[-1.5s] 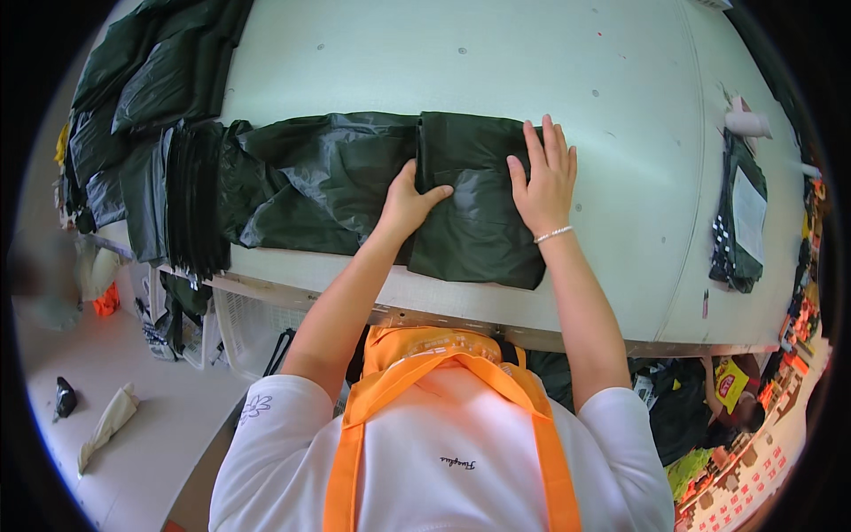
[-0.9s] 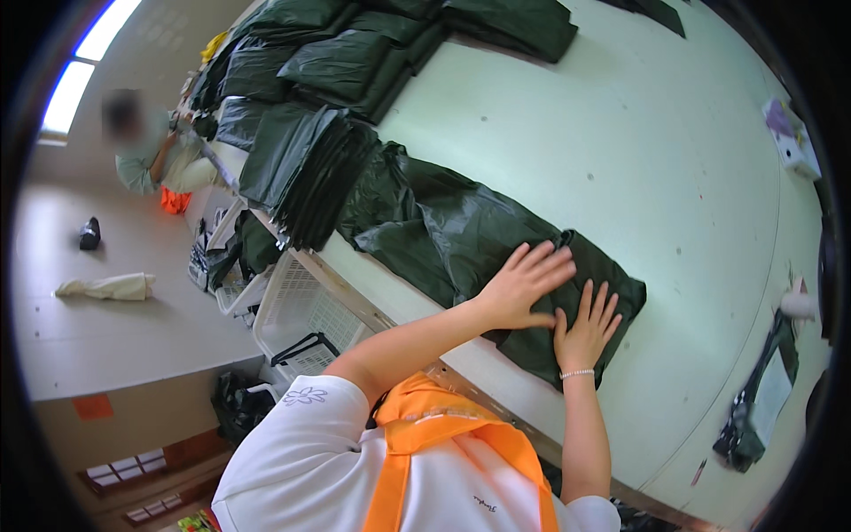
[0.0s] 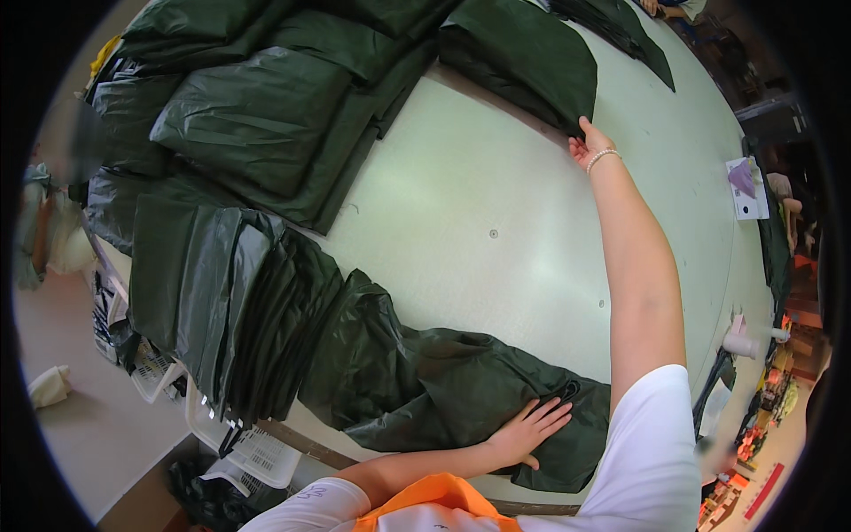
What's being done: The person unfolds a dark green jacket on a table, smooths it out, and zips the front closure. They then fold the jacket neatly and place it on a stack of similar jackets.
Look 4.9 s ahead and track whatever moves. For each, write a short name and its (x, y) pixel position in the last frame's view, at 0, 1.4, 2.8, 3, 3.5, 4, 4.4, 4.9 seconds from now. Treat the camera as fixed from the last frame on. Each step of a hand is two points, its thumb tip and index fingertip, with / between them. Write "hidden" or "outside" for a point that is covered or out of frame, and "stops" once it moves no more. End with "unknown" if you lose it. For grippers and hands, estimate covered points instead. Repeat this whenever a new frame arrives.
dark green jacket: (452, 392) (447, 394) (473, 426) (587, 437) (573, 423) (550, 469) (535, 460) (526, 468)
folded dark green garment: (521, 60) (598, 502) (582, 516) (585, 509) hidden hidden hidden hidden
left hand: (534, 467)/(569, 414) (540, 430)/(552, 404) (393, 438)/(383, 408) (555, 511)/(574, 506) (547, 459)/(554, 456) (530, 496)/(535, 477) (503, 491)/(458, 471) (490, 512)/(456, 482)
right hand: (580, 118)/(575, 128) (602, 440)/(594, 426) (550, 439)/(568, 413) (564, 441)/(576, 410) (643, 403)/(651, 379) (585, 495)/(593, 471) (554, 469)/(594, 446) (524, 492)/(583, 468)

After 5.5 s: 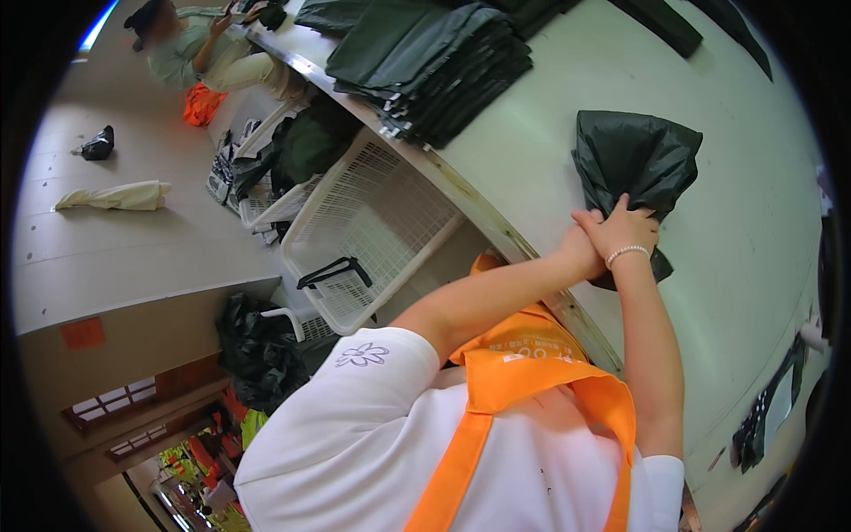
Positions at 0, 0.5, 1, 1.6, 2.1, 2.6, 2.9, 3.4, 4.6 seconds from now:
dark green jacket: (633, 180) (605, 169) (701, 255) (623, 305) (630, 266) (638, 257) (644, 290) (614, 288) (611, 242)
dark green zip pouch: (399, 47) (390, 45) (578, 141) (636, 185) (656, 166) (679, 148) (664, 180) (598, 156) (663, 188)
left hand: (609, 249)/(609, 231) (457, 56)/(431, 42) (588, 234)/(592, 201) (624, 216)/(620, 214) (586, 194)/(582, 168) (602, 155)/(589, 161) (603, 286)/(597, 279) (674, 232)/(666, 222) (591, 242)/(597, 232)
right hand: (579, 218)/(627, 197) (588, 222)/(617, 185) (685, 280)/(689, 270) (596, 391)/(619, 358) (626, 302)/(639, 284) (624, 290)/(641, 293) (644, 268)/(652, 282) (597, 284)/(616, 266) (645, 227)/(657, 239)

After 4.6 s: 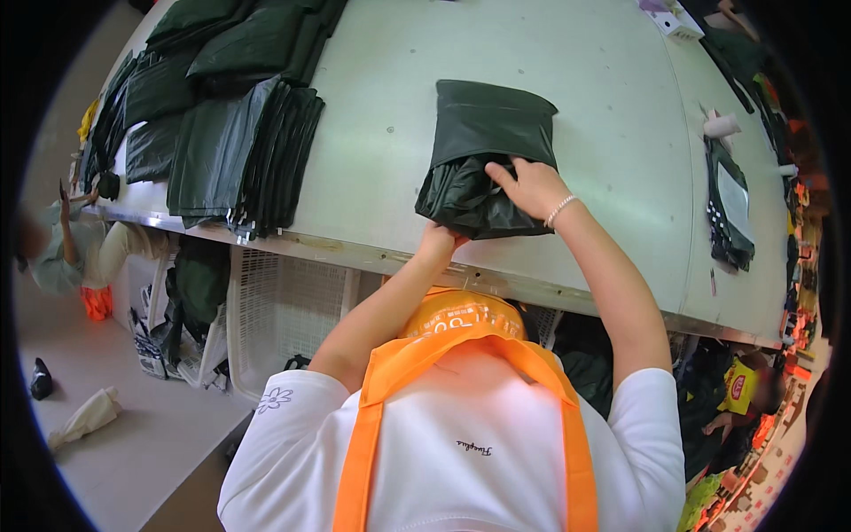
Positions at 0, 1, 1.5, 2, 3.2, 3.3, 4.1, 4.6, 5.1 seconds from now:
dark green jacket: (476, 199) (478, 210) (486, 220) (477, 217) (578, 188) (590, 190) (528, 207) (551, 208) (569, 209)
dark green zip pouch: (495, 124) (505, 137) (514, 140) (514, 144) (541, 134) (546, 132) (533, 150) (553, 151) (547, 148)
left hand: (461, 211)/(462, 199) (456, 215)/(466, 210) (465, 225)/(471, 220) (465, 215)/(476, 214) (565, 192)/(615, 173) (568, 189)/(610, 167) (550, 235)/(562, 225) (509, 229)/(546, 175) (517, 223)/(555, 215)
right hand: (493, 168)/(514, 169) (473, 180)/(489, 179) (502, 167)/(509, 152) (480, 180)/(489, 168) (565, 223)/(566, 216) (585, 226)/(591, 216) (569, 253)/(579, 248) (560, 239)/(556, 236) (546, 249)/(547, 242)

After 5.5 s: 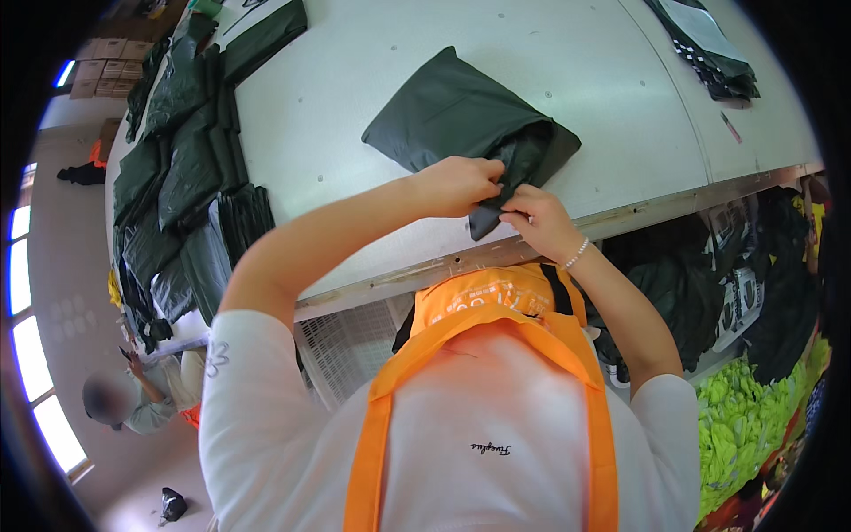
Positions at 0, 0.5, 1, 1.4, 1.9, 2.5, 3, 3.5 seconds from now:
dark green jacket: (528, 153) (537, 120) (515, 113) (514, 122) hidden hidden hidden hidden
dark green zip pouch: (459, 122) (465, 137) (446, 136) (447, 143) (456, 167) (426, 204) (419, 207) (418, 211)
left hand: (478, 202)/(492, 195) (539, 184)/(544, 167) (522, 177)/(524, 160) (517, 194)/(523, 184) (523, 195)/(518, 146) (507, 200)/(491, 153) (479, 196)/(474, 158) (465, 171)/(434, 133)
right hand: (507, 216)/(507, 210) (565, 210)/(561, 216) (528, 172)/(528, 179) (526, 183)/(537, 189) (533, 220)/(544, 226) (492, 161)/(494, 161) (481, 159)/(478, 156) (472, 170)/(465, 162)

